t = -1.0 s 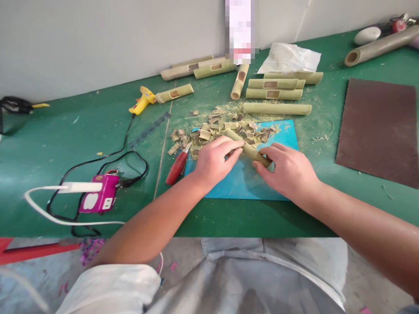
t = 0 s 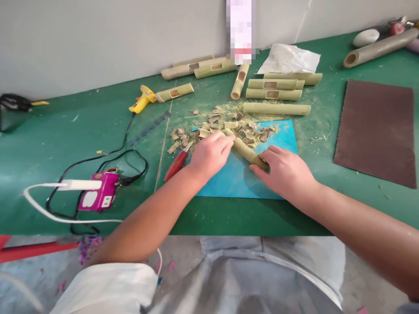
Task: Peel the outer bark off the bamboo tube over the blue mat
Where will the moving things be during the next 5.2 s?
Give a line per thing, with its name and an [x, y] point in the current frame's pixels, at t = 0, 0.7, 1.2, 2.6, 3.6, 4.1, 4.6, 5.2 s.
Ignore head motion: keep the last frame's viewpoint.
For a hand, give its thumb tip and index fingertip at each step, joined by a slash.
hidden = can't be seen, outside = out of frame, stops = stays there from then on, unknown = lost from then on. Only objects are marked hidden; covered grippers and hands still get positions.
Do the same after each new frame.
left hand: [240, 149]/[242, 146] [226, 135]/[229, 132] [235, 145]/[238, 143] [234, 145]/[236, 143] [238, 148]/[240, 145] [236, 147]/[239, 143] [235, 143]/[238, 141] [239, 151]/[244, 147]

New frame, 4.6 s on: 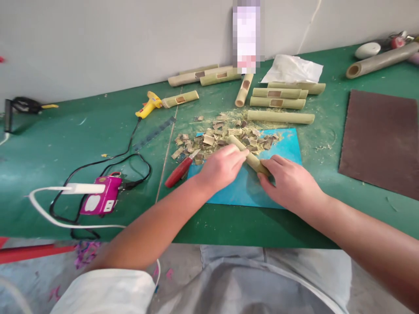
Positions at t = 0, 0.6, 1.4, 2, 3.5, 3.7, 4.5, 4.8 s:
left hand: [239, 149]/[241, 146] [243, 157]/[247, 152] [236, 147]/[240, 143] [245, 160]/[249, 156] [247, 160]/[246, 161] [245, 157]/[245, 158] stops

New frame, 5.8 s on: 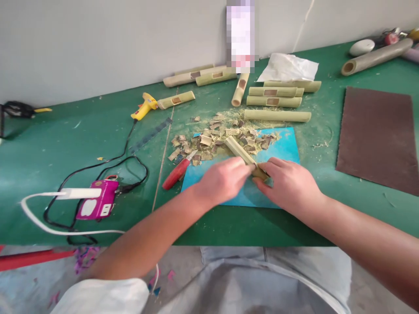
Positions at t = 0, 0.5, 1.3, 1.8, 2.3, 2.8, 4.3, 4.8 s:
left hand: [243, 161]/[246, 158] [243, 160]/[245, 159] [241, 157]/[242, 157] [245, 160]/[245, 162] [241, 156]/[241, 157] [227, 140]/[227, 146] [243, 158]/[246, 153] [245, 162]/[248, 157]

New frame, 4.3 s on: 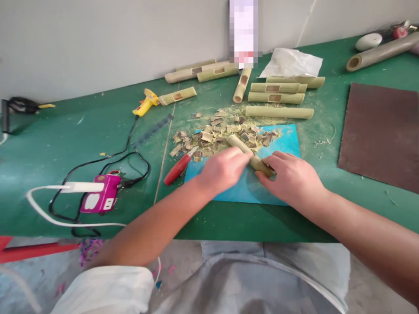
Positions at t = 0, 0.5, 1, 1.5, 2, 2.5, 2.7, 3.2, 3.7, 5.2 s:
left hand: [243, 155]/[246, 150] [245, 159]/[248, 155] [242, 154]/[244, 150] [240, 152]/[241, 151] [243, 157]/[246, 153] [250, 165]/[254, 161] [250, 165]/[255, 161] [247, 162]/[252, 158] [247, 159]/[249, 155] [249, 166]/[255, 162]

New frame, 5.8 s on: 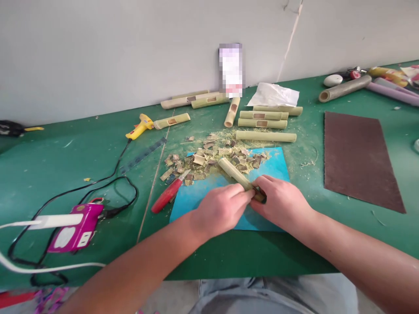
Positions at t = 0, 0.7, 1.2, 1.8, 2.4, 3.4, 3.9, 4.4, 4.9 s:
left hand: [240, 190]/[246, 184] [234, 179]/[238, 174] [231, 174]/[234, 169] [228, 171]/[232, 167] [233, 179]/[237, 174] stops

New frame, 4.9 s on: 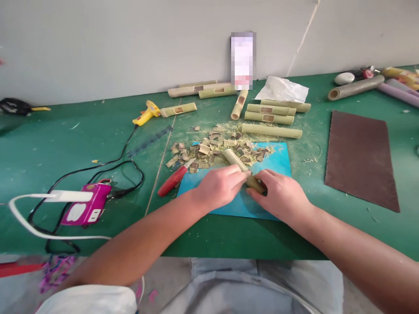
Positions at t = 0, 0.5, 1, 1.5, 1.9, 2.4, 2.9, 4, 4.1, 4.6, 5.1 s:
left hand: [239, 169]/[242, 164] [237, 168]/[241, 163] [235, 165]/[238, 161] [232, 160]/[234, 157] [230, 159]/[233, 155] [232, 161]/[236, 156] [236, 164]/[241, 159] [238, 168]/[241, 163] [240, 172]/[243, 166] [228, 160]/[233, 159] [235, 164]/[234, 167]

